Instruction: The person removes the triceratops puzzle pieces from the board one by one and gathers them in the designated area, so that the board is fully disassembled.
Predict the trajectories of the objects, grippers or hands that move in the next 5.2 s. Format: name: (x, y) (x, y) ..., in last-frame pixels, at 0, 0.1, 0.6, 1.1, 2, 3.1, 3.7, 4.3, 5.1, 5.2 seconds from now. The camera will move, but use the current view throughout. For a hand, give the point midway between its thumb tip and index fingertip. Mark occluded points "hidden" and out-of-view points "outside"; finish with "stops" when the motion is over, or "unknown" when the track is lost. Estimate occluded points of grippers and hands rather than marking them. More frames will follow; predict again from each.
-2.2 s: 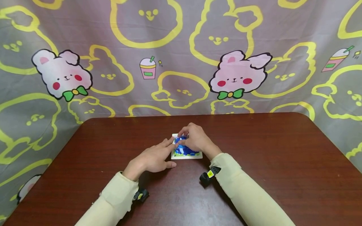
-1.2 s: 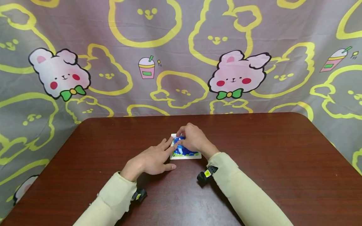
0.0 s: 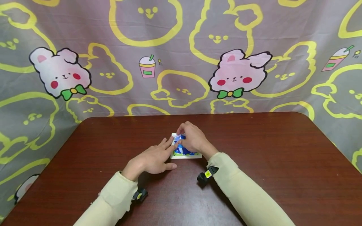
blue and lilac corner puzzle piece: (178, 138) (178, 138) (178, 137) (179, 137) (181, 135) (181, 128) (199, 125) (205, 133) stops
right hand: (177, 139) (177, 139) (177, 138) (177, 138) (180, 134) (179, 128) (198, 125) (205, 133) stops

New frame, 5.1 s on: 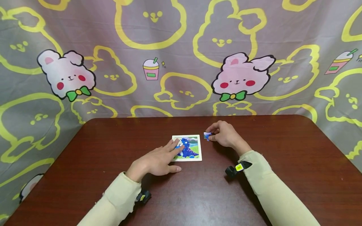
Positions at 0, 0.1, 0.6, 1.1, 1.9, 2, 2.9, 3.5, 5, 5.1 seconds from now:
right hand: (208, 136) (208, 136) (208, 136) (199, 132) (186, 143) stops

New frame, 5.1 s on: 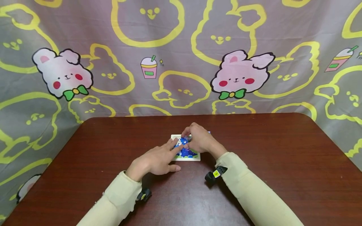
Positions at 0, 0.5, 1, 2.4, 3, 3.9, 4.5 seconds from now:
blue and white edge puzzle piece: (184, 140) (185, 139) (184, 139) (185, 139) (187, 140) (196, 131) (209, 129)
right hand: (183, 142) (183, 142) (183, 142) (184, 140) (185, 142) (194, 133) (208, 130)

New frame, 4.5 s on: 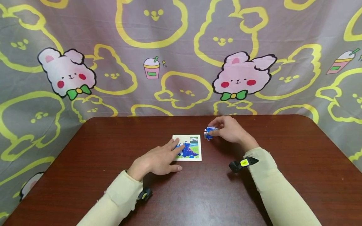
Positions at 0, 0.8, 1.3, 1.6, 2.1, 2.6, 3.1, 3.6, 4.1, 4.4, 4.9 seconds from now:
blue and white edge puzzle piece: (211, 130) (218, 134) stops
right hand: (209, 131) (218, 135) (218, 135) (218, 135) (218, 135) (210, 131) (192, 141) stops

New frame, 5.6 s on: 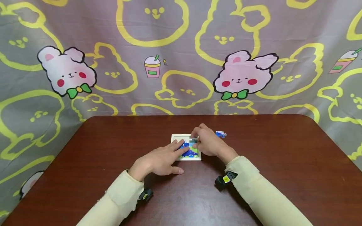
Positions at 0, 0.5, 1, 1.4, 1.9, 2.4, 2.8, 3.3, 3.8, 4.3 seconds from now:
grey-green mountain corner puzzle piece: (193, 140) (193, 140) (193, 140) (193, 140) (193, 140) (194, 140) (195, 140) (193, 139) (208, 129) (224, 129)
right hand: (192, 142) (191, 142) (191, 142) (192, 142) (192, 141) (192, 141) (193, 141) (192, 140) (208, 128) (225, 128)

